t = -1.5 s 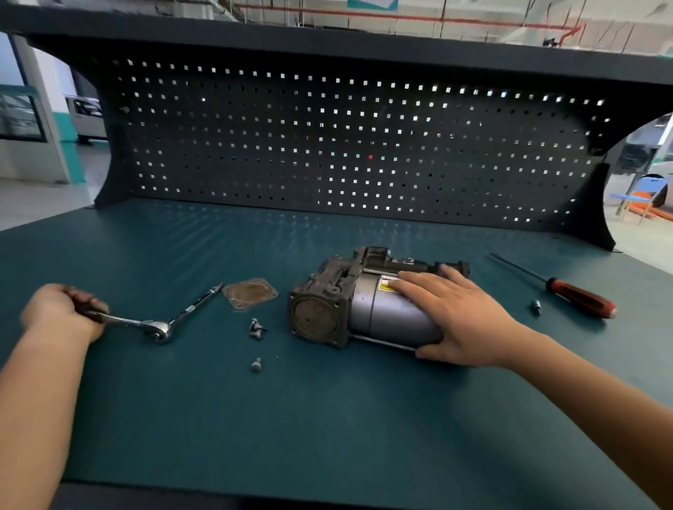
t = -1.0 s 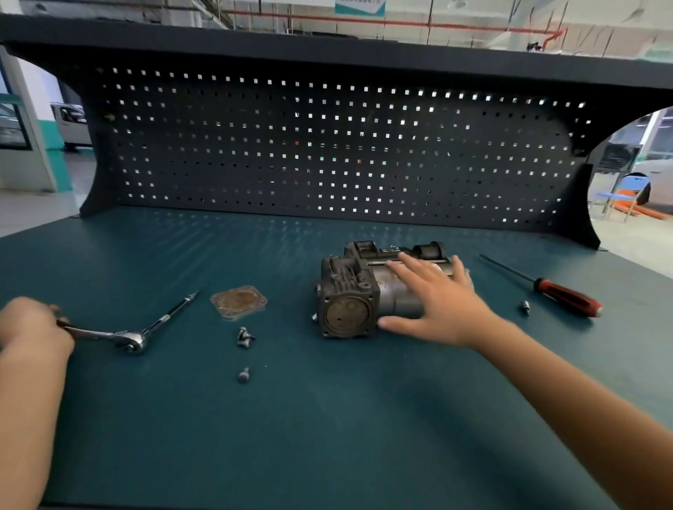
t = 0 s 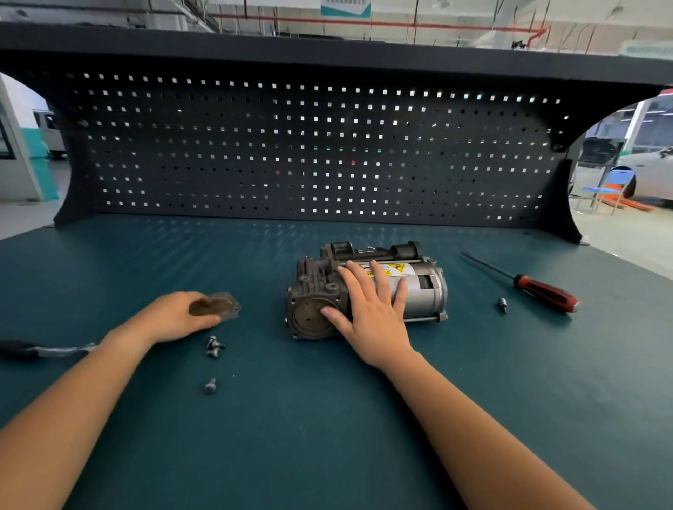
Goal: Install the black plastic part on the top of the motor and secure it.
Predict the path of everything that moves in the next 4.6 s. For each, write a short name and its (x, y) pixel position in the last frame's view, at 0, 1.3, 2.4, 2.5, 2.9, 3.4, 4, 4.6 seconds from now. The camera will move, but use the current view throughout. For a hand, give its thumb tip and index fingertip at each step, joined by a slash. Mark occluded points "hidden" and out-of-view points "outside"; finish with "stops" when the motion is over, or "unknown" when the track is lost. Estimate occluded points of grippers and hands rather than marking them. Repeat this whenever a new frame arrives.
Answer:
square cover plate: (216, 307) (303, 326) (303, 315) stops
small silver bolt: (210, 386) (210, 386) (210, 386) (210, 386) (244, 350) (283, 307) (288, 301) (289, 304)
left hand: (219, 317)/(210, 302) (292, 297)/(302, 303) (216, 349)/(221, 339) (217, 330)/(222, 335) (218, 388)/(218, 368) (283, 317)/(285, 312) (286, 307)/(290, 301) (290, 309)/(288, 305)
right hand: (323, 302)/(339, 260) (317, 358)/(317, 289) (325, 326)/(315, 282) (326, 326)/(316, 282) (325, 325)/(316, 281) (322, 327)/(319, 281) (327, 324)/(313, 284) (327, 323)/(311, 296)

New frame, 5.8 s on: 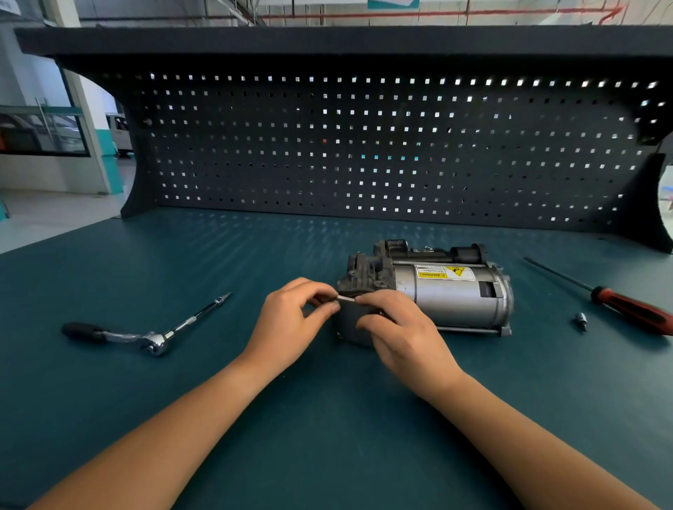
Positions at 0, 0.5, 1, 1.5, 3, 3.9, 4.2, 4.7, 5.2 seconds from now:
square cover plate: (355, 320) (356, 317) (358, 318) (361, 318) (363, 318) (375, 322) (374, 323) (373, 323) (380, 324)
small silver bolt: hidden hidden hidden hidden (349, 333) (384, 310) (383, 306) stops
left hand: (333, 302)/(335, 294) (338, 302)/(338, 291) (340, 300)/(335, 298) (338, 301)/(334, 302) (344, 342)/(353, 340) (380, 308)/(382, 298) (378, 306)/(379, 298) (379, 300)/(378, 291) (379, 298)/(378, 291)
right hand: (379, 325)/(365, 322) (379, 309)/(367, 305) (378, 303)/(397, 277) (385, 310)/(390, 307) (379, 315)/(388, 321) (382, 310)/(385, 311) (378, 310)/(384, 312) (380, 308)/(387, 311) (389, 303)/(389, 308)

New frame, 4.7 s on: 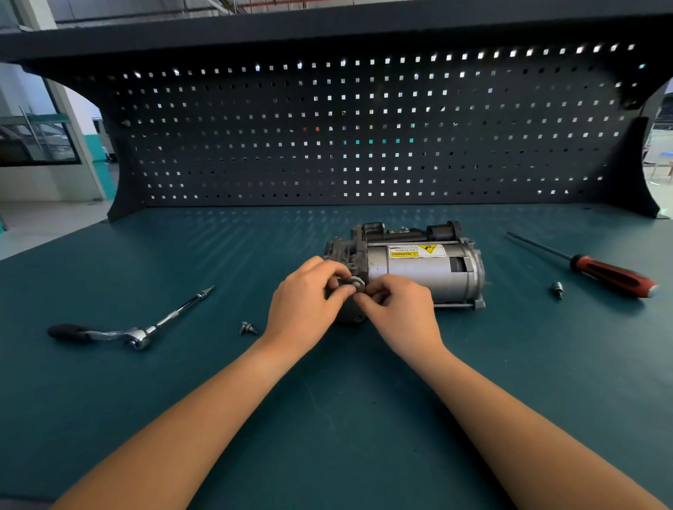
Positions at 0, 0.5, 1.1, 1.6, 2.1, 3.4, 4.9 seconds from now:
square cover plate: (348, 305) (354, 305) (347, 305) (349, 306) (350, 305) (335, 299) (337, 295)
left hand: (351, 282)/(350, 274) (351, 280)/(350, 274) (348, 284)/(352, 272) (346, 280)/(348, 271) (349, 276)/(350, 272) (313, 293)/(308, 283) (106, 304)/(74, 332)
right hand: (354, 290)/(363, 292) (362, 285)/(363, 289) (354, 292)/(360, 284) (358, 289)/(360, 285) (359, 286)/(361, 284) (355, 286)/(362, 266) (273, 343)/(270, 343)

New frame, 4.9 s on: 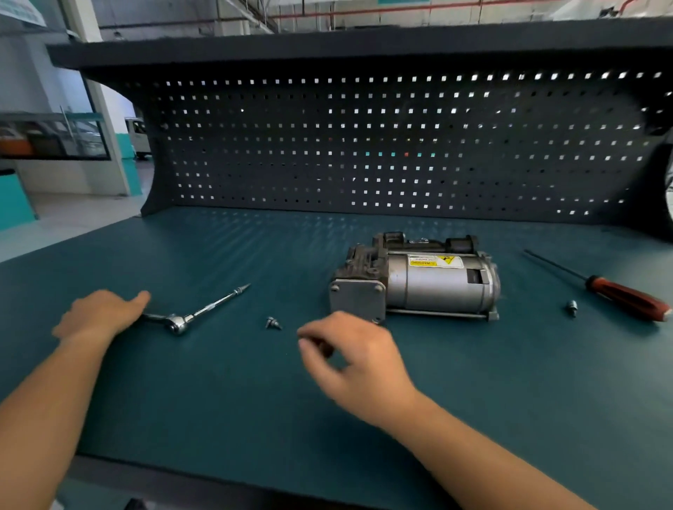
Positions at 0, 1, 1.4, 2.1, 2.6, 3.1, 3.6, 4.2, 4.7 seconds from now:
ratchet wrench with extension: (173, 323) (245, 395) (281, 399) (306, 395) (334, 340) (323, 382) (290, 386) (305, 366) (306, 368)
left hand: (144, 292)/(115, 315) (146, 262)/(156, 311) (180, 289)/(191, 334) (180, 304)/(204, 346) (382, 304)/(360, 328) (316, 277)/(324, 314) (212, 305)/(223, 315) (319, 361)/(324, 322) (324, 366)/(328, 342)
right hand: (305, 334)/(300, 334) (307, 316)/(294, 318) (324, 304)/(310, 304) (328, 297)/(315, 304) unknown

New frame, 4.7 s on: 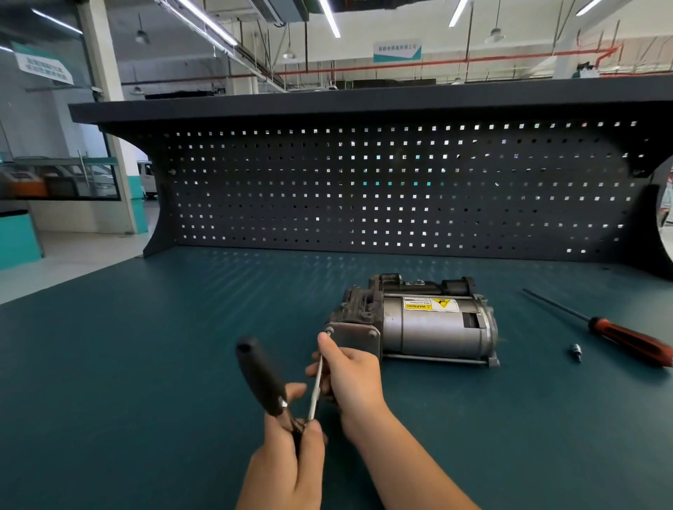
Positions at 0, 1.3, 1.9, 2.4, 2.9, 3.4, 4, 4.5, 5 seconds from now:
ratchet wrench with extension: (297, 424) (280, 415) (294, 424) (322, 420) (278, 414) (308, 406) (329, 429) (276, 412) (297, 406)
left hand: (315, 421)/(319, 395) (301, 404)/(288, 353) (316, 411)/(296, 357) (334, 406)/(318, 351) (297, 391)/(293, 359) (329, 391)/(336, 375) (328, 419)/(328, 381) (278, 375)/(310, 370) (313, 397)/(326, 420)
right hand: (318, 334)/(310, 360) (318, 332)/(300, 353) (317, 335)/(306, 356) (312, 335)/(333, 375) (316, 333)/(304, 353) (312, 336)/(308, 363) (305, 333)/(316, 377) (312, 331)/(302, 359) (319, 335)/(311, 362)

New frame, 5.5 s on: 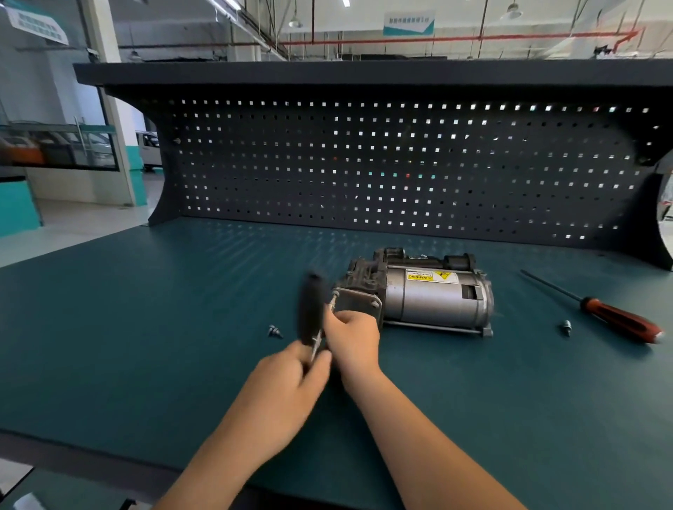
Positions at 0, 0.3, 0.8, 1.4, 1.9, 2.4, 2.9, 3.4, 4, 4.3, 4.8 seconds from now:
ratchet wrench with extension: (312, 352) (305, 375) (324, 373) (280, 366) (270, 379) (304, 390) (297, 390) (297, 394) (315, 390) (322, 383) (326, 381)
left hand: (324, 342)/(320, 367) (307, 339)/(330, 341) (330, 353)/(328, 354) (283, 331)/(308, 334) (273, 345)/(304, 344) (308, 354)/(335, 355) (298, 353)/(325, 355) (299, 357)/(327, 359) (312, 353)/(341, 349) (322, 348)/(347, 345) (326, 346)/(349, 342)
right hand: (313, 298)/(330, 333) (320, 301)/(313, 320) (318, 299)/(317, 325) (332, 295)/(318, 322) (375, 311)/(380, 309) (372, 302)/(377, 311) (370, 302)/(377, 310) (372, 299)/(377, 304) (373, 300)/(376, 304) (376, 299)/(377, 301) (384, 299)/(379, 296)

